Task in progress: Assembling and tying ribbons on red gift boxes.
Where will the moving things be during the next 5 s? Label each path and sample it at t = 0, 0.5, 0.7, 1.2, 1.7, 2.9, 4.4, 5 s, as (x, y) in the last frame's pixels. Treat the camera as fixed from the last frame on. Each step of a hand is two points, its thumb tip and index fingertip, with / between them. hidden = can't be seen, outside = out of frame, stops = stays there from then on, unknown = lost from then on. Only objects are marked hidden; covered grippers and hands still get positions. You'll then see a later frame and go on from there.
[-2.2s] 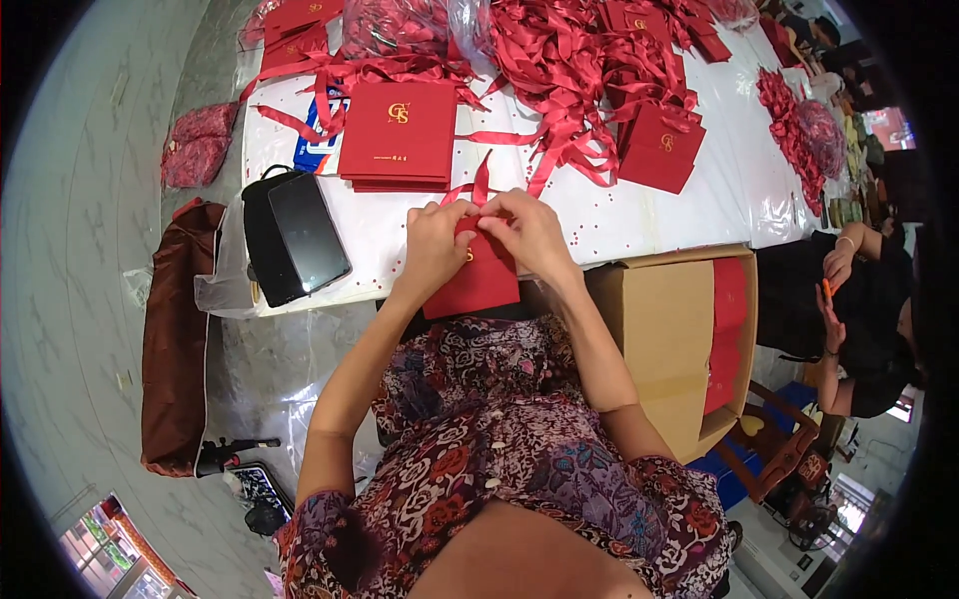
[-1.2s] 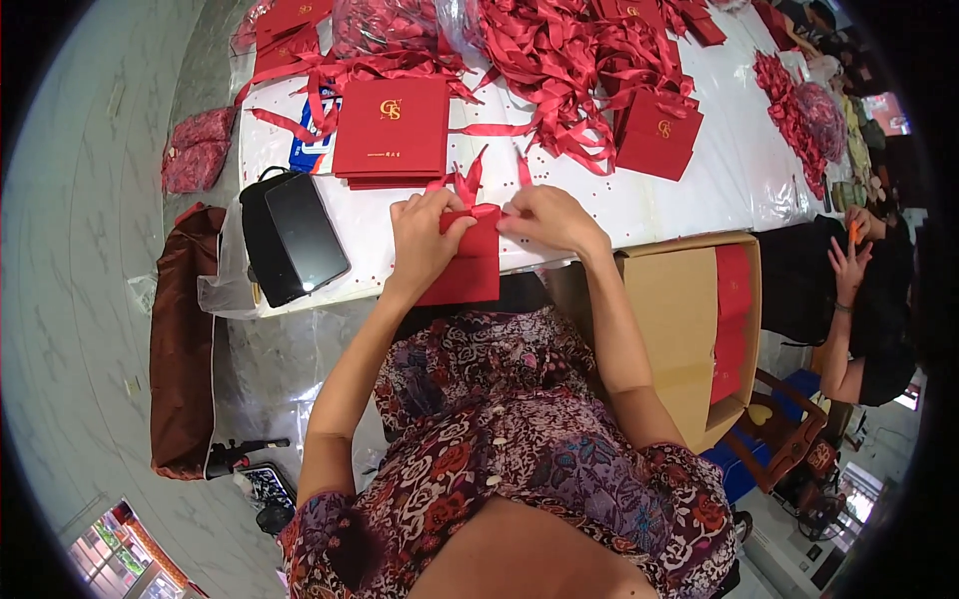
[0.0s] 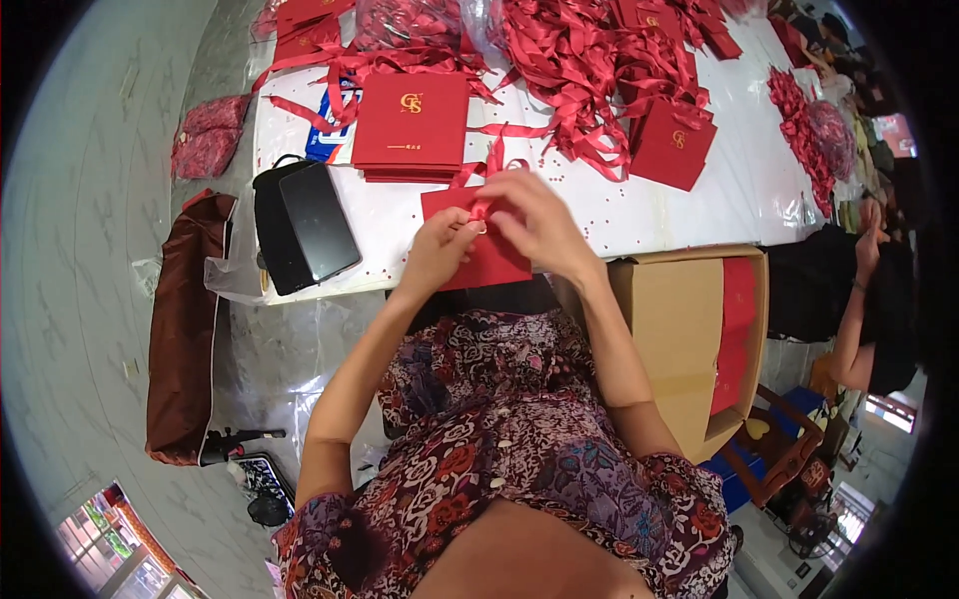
red paper gift bag with gold logo: (475, 238) (461, 238) (482, 240) (496, 243) (515, 236) (495, 251) (520, 238) (521, 242)
red satin ribbon: (484, 202) (483, 220) (523, 190) (539, 191) (526, 192) (534, 246) (527, 211) (527, 211)
left hand: (470, 222)/(473, 224) (425, 211)/(417, 200) (449, 223)/(437, 189) (475, 219)/(470, 195) (468, 212)/(470, 205) (495, 227)/(499, 217) (566, 237)/(579, 229) (569, 261)/(581, 252)
right hand: (500, 207)/(495, 188) (465, 229)/(468, 221) (494, 224)/(500, 219) (489, 216)/(497, 209) (487, 228)/(495, 226) (493, 213)/(489, 214) (665, 337)/(688, 336) (674, 333)/(692, 313)

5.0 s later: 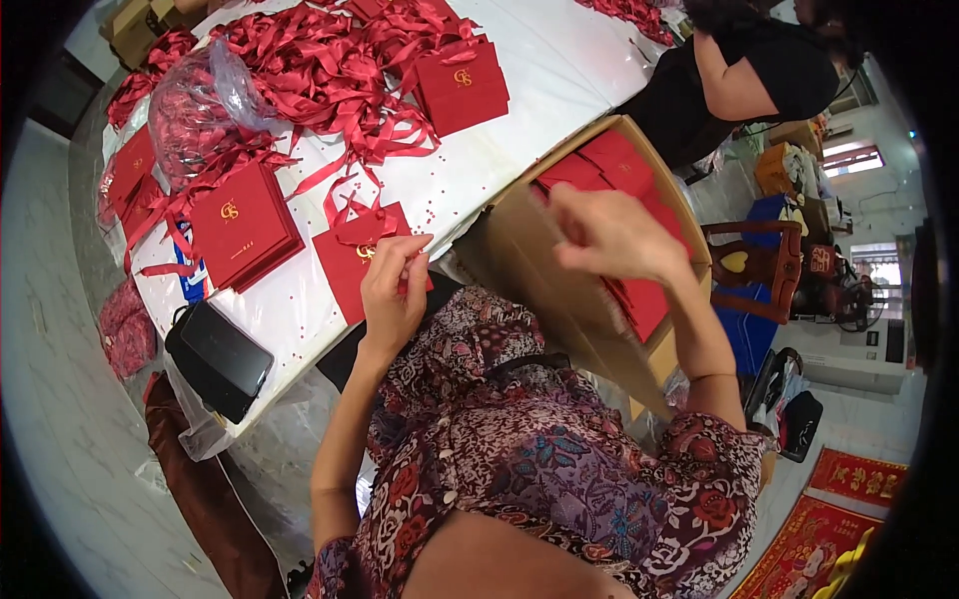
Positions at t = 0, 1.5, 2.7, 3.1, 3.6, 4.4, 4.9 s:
red paper gift bag with gold logo: (372, 265) (380, 264) (397, 276) (381, 260) (380, 277) (485, 113) (462, 92)
red satin ribbon: (357, 240) (384, 235) (388, 260) (391, 257) (348, 172) (472, 57) (465, 75)
large cardboard box: (595, 265) (596, 243) stops
left hand: (424, 252)/(428, 238) (347, 218)/(339, 208) (352, 226)/(349, 230) (360, 255)/(341, 236) (365, 269)/(341, 249) (415, 171)/(411, 141) (389, 196)/(378, 163)
right hand: (565, 249)/(570, 220) (375, 188)/(383, 182) (354, 217)/(354, 215) (364, 185)/(363, 187) (355, 165)/(358, 152) (486, 112)/(514, 87) (462, 104)/(506, 67)

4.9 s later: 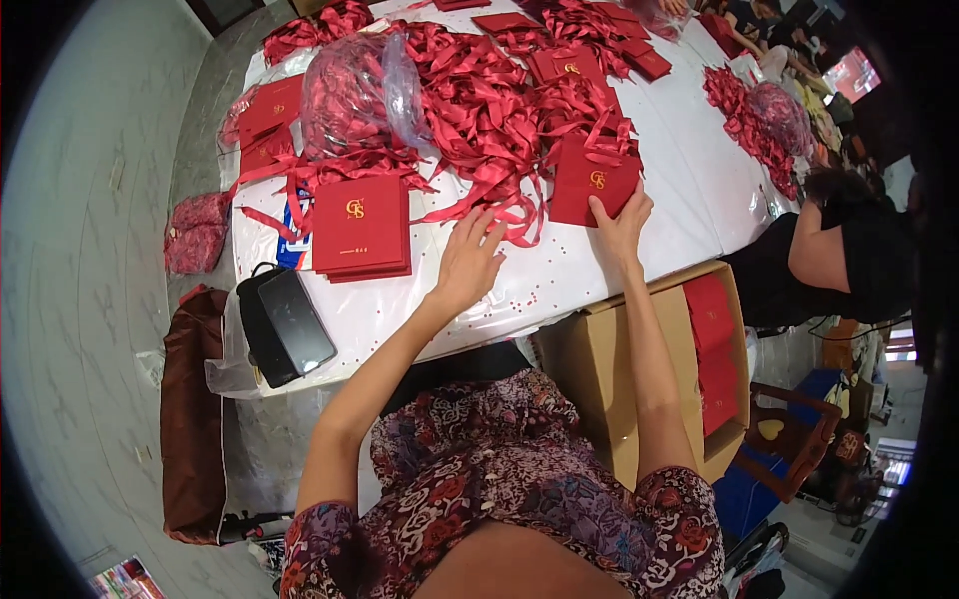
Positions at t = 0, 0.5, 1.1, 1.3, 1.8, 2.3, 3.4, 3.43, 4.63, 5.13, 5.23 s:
red paper gift bag with gold logo: (593, 187) (596, 219) stops
red paper gift bag with gold logo: (358, 223) (359, 224) (428, 292) (449, 322) (455, 318) (463, 326) (433, 326) (433, 325) (462, 317) stops
red satin ribbon: hidden hidden (496, 311) (508, 309) (514, 307) (487, 289) (494, 314) (495, 313) (485, 300) (476, 292) (471, 292)
left hand: (500, 257)/(502, 224) (409, 264)/(389, 222) (452, 335)/(472, 303) (474, 360)/(492, 329) (461, 308)/(450, 275) (466, 297)/(457, 275) (460, 306)/(464, 300) (460, 306)/(464, 300) (467, 274)/(461, 264) (454, 325)/(454, 325) (442, 319)/(441, 317)
right hand: (590, 199)/(638, 179) (510, 233)/(517, 221) (513, 306)/(507, 303) (520, 272)/(522, 264) (523, 258)/(528, 252) (482, 286)/(487, 278) (472, 296)/(478, 303) (471, 296)/(476, 305) (475, 282)/(480, 291) (503, 255)/(510, 255) (502, 255)/(507, 250)

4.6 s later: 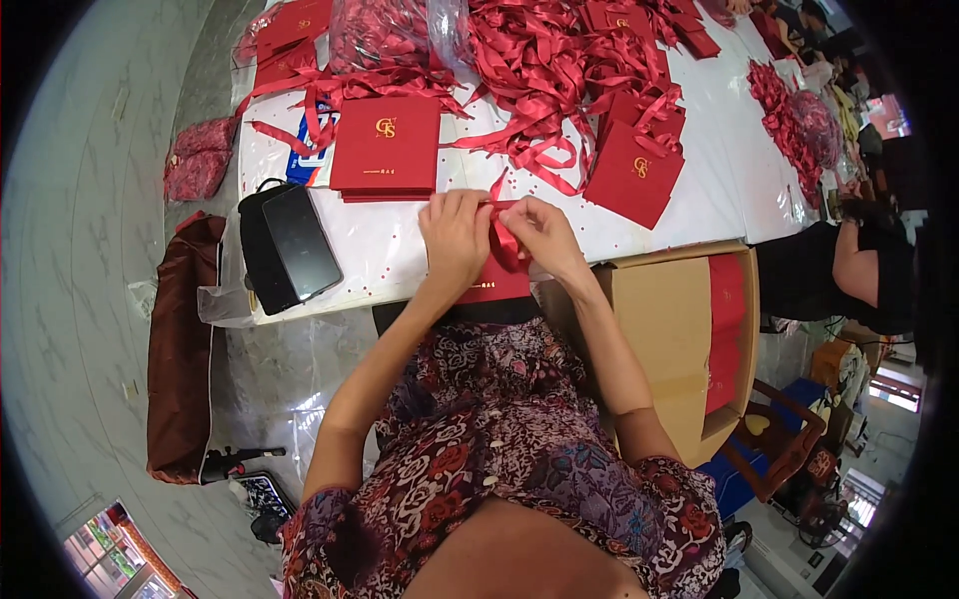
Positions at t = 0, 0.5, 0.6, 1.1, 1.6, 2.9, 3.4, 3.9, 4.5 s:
red paper gift bag with gold logo: (481, 255) (476, 252) (476, 252) (476, 252) (481, 256) (489, 273) (479, 279) (472, 277) (482, 285)
red satin ribbon: (508, 240) (496, 230) (492, 229) (470, 220) (480, 228) (480, 281) (493, 287) (481, 285) (480, 279)
left hand: (493, 210)/(487, 197) (470, 263)/(470, 263) (457, 255)/(456, 252) (449, 241)/(446, 237) (457, 241)/(445, 209) (469, 240)/(460, 233) (474, 253)/(473, 244) (465, 241)/(457, 232) (467, 223)/(452, 217)
right hand: (500, 218)/(503, 229) (531, 196)/(538, 198) (532, 194)/(538, 190) (464, 249)/(462, 239) (469, 231)/(478, 228) (484, 219)/(491, 218) (474, 237)/(474, 244) (459, 231)/(462, 237) (490, 209)/(505, 206)

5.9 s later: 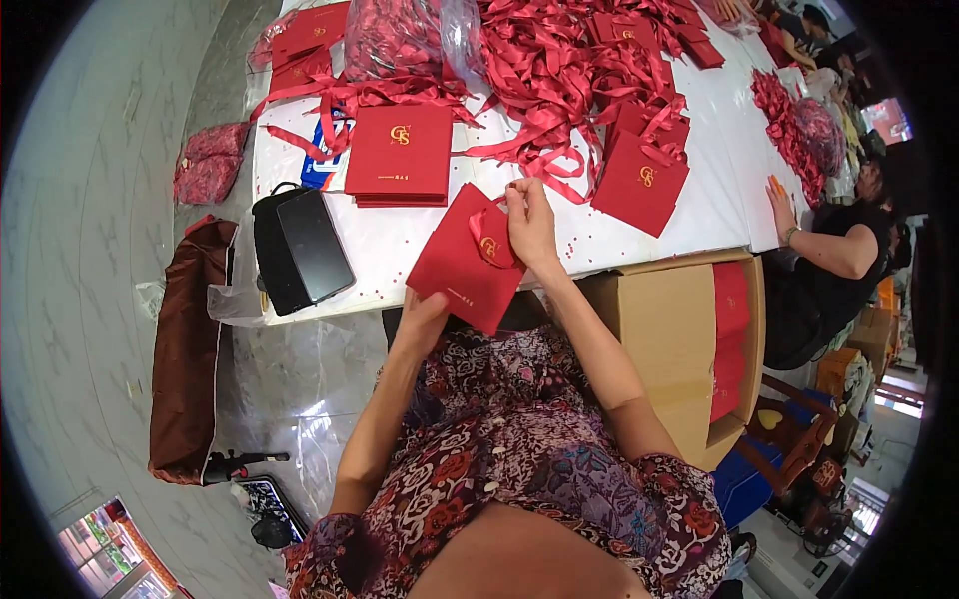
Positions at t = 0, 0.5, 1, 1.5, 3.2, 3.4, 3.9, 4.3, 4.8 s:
red paper gift bag with gold logo: (470, 259) (452, 265) (471, 279) (471, 267) (469, 275) (471, 275) (472, 268) (475, 250) (475, 250)
red satin ribbon: (487, 244) (491, 191) (470, 190) (470, 190) (486, 199) (480, 199) (479, 193) (479, 181) (479, 181)
red satin ribbon: hidden hidden (523, 158) (525, 209) (517, 293) (508, 297) (500, 255) (497, 237) (497, 238)
left hand: (442, 289)/(448, 249) (456, 292)/(446, 262) (480, 306)/(496, 261) (479, 257)/(475, 220) (488, 251)/(492, 246) (494, 258)/(490, 249) (488, 237)/(478, 229) (504, 245)/(491, 225) (462, 259)/(465, 255)
right hand: (508, 190)/(513, 189) (512, 160)/(511, 152) (516, 162)/(519, 157) (512, 248)/(514, 244) (491, 237)/(499, 245) (487, 218)/(496, 226) (506, 264)/(522, 263) (493, 211)/(495, 220) (535, 203)/(541, 199)

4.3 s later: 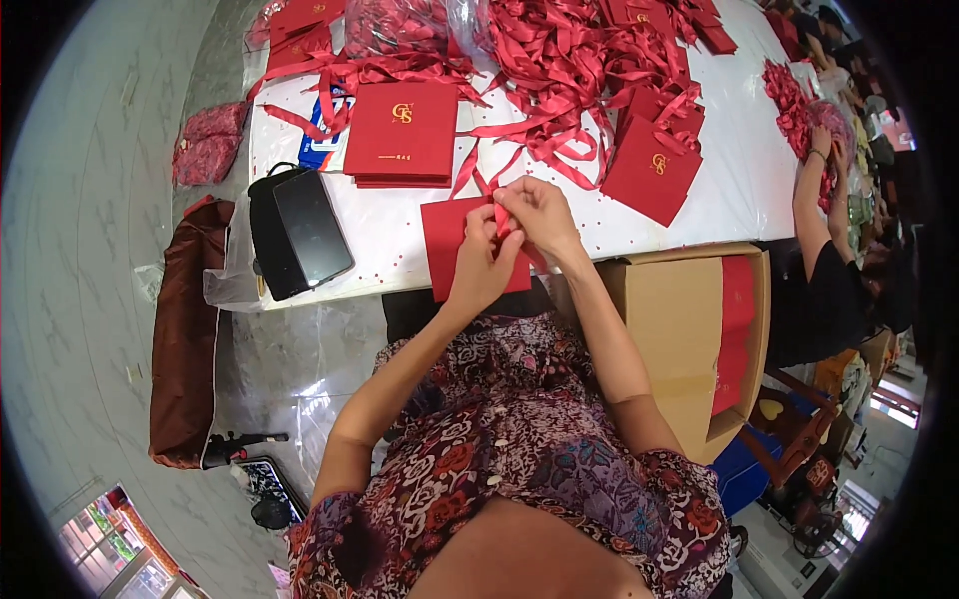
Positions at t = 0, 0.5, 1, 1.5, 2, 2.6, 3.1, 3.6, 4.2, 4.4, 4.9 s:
red paper gift bag with gold logo: (475, 247) (475, 247) (475, 247) (497, 241) (510, 236) (511, 250) (498, 267) (497, 272) (492, 273) (492, 275) (502, 278)
red satin ribbon: (479, 168) (479, 168) (479, 168) (492, 165) (492, 164) (496, 173) (496, 183) (486, 187) (483, 188) (480, 189) (490, 209)
red satin ribbon: (502, 220) (502, 222) (526, 198) (549, 194) (545, 202) (550, 218) (515, 280) (507, 260) (503, 270) stops
left hand: (510, 229)/(496, 208) (465, 242)/(468, 238) (458, 231)/(449, 220) (474, 224)/(463, 194) (471, 213)/(468, 202) (476, 215)/(471, 210) (484, 230)/(483, 222) (476, 228)/(470, 225) (474, 211)/(461, 212) (472, 205)/(464, 209) (474, 213)/(461, 209)
right hand: (499, 193)/(500, 203) (542, 186)/(549, 182) (478, 241)/(482, 231) (494, 214)/(501, 211) (485, 219)/(495, 218) (485, 226)/(493, 220) (491, 215)/(489, 221) (492, 181)/(495, 184) (506, 201)/(514, 196) (499, 197)/(498, 192) (493, 202)/(492, 198)

